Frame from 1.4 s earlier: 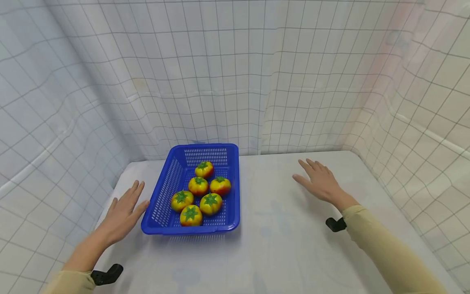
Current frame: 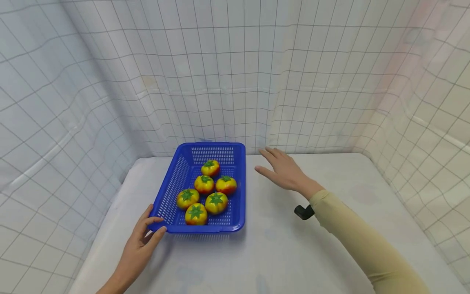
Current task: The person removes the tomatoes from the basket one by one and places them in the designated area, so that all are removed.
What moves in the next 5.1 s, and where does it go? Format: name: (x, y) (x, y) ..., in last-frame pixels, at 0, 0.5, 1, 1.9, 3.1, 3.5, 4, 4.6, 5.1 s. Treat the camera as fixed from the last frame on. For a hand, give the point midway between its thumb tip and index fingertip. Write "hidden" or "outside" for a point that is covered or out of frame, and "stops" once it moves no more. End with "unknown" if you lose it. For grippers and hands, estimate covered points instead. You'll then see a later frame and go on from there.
yellow-red tomato: (211, 168) (211, 168) (211, 168) (211, 168) (209, 169) (209, 169) (209, 168) (212, 157) (230, 151)
right hand: (250, 159) (229, 153) (208, 150) (203, 158) (203, 165) (202, 167) (202, 167) (205, 156) (223, 150)

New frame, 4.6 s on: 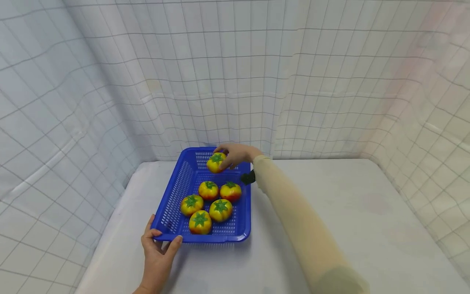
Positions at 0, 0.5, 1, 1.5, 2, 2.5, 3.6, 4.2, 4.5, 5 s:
yellow-red tomato: (217, 163) (236, 158) (265, 155) (284, 169) (293, 181) (296, 185) (302, 191) (302, 192) (303, 192) (298, 192)
right hand: (209, 161) (228, 156) (257, 154) (278, 167) (286, 179) (289, 183) (295, 189) (295, 189) (295, 189) (291, 189)

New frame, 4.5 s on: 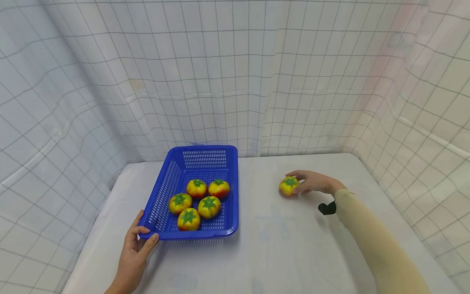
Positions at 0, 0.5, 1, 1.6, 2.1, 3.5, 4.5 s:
yellow-red tomato: (289, 186) (284, 186) (278, 186) stops
right hand: (282, 184) (278, 184) (271, 183) (272, 182) (280, 172) (229, 169) (198, 173)

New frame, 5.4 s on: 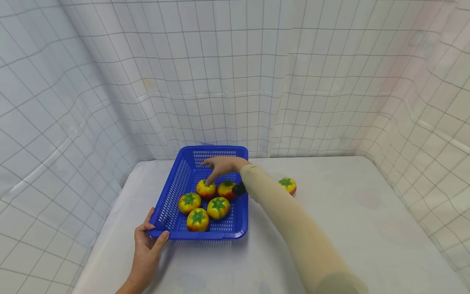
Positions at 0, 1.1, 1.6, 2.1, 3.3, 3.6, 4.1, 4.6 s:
yellow-red tomato: (206, 189) (207, 189) (206, 189) (206, 184) (235, 165) (250, 165) (274, 164) (291, 168)
right hand: (195, 176) (199, 187) (199, 188) (198, 183) (227, 163) (242, 164) (267, 163) (284, 166)

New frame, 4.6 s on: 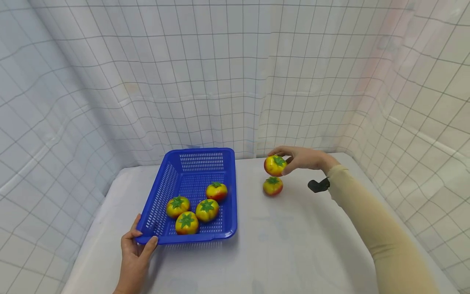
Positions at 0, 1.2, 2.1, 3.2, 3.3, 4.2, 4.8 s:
yellow-red tomato: (275, 166) (299, 182) (300, 184) stops
right hand: (269, 165) (293, 181) (292, 184) (290, 185) (291, 184) (298, 177) (281, 161)

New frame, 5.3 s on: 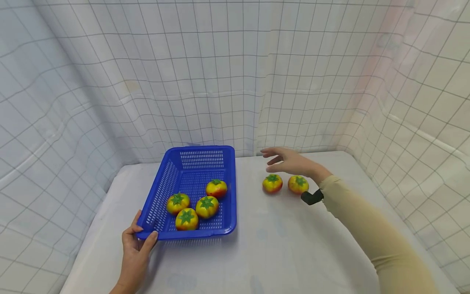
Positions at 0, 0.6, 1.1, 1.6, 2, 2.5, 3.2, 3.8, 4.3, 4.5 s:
right hand: (256, 160) (214, 169) (184, 182) (173, 191) (172, 196) (171, 200) (170, 202) (170, 203) (169, 202) (170, 196)

